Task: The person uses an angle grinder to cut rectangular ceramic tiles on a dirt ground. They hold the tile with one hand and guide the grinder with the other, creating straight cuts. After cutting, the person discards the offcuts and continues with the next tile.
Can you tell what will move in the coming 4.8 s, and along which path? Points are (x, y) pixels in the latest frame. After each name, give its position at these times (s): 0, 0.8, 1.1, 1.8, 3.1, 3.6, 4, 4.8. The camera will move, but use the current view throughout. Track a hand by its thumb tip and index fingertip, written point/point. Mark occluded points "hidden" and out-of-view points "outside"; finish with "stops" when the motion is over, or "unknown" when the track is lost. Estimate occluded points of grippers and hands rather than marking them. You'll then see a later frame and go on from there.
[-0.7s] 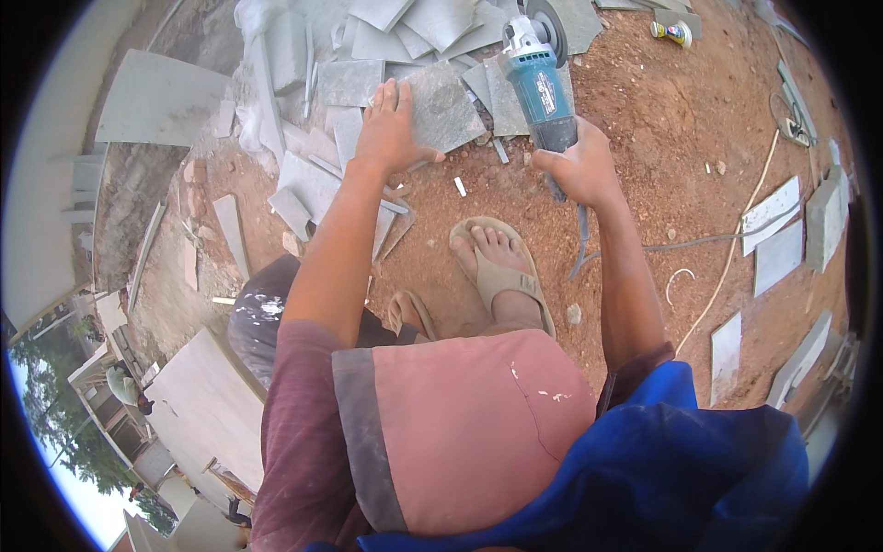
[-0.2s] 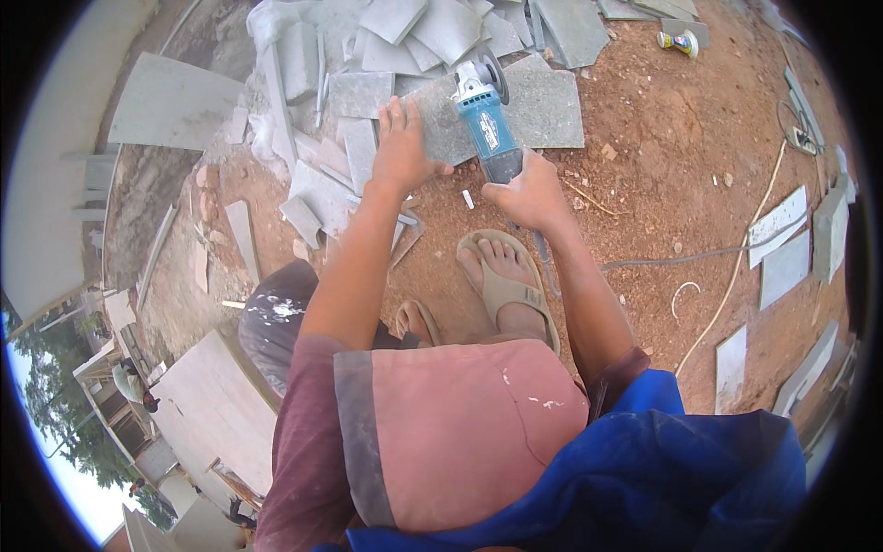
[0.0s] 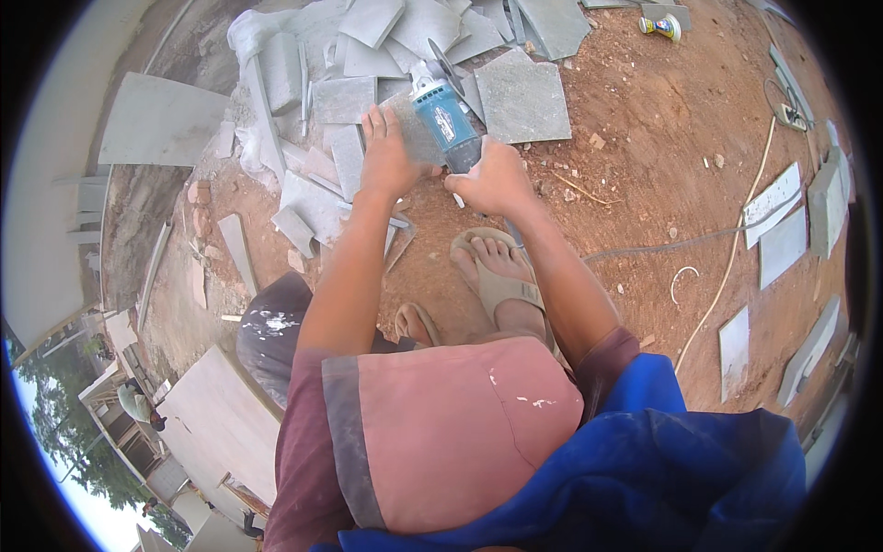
teal angle grinder: (446, 117) (440, 116) (440, 112) (440, 115) (445, 117) (450, 131) (448, 126) (464, 153)
right hand: (452, 180)/(481, 161) (447, 180)/(477, 166) (444, 175)/(477, 161) (447, 175)/(480, 160) (456, 180)/(482, 172) (464, 196)/(488, 182) (459, 188)/(484, 176) (475, 218)/(501, 201)

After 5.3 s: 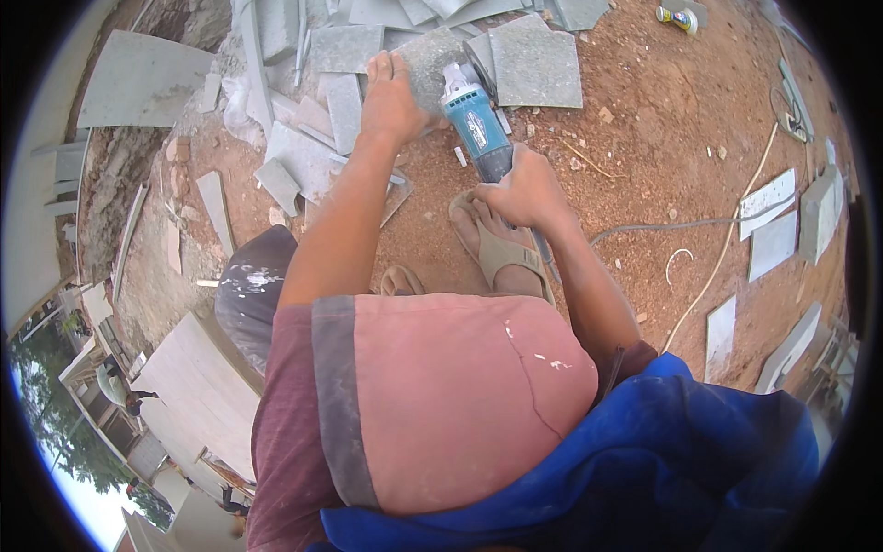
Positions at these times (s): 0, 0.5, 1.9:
teal angle grinder: (476, 121) (480, 129) (442, 64)
right hand: (485, 187)/(508, 171) (484, 196)/(514, 179) (450, 126)/(475, 124)

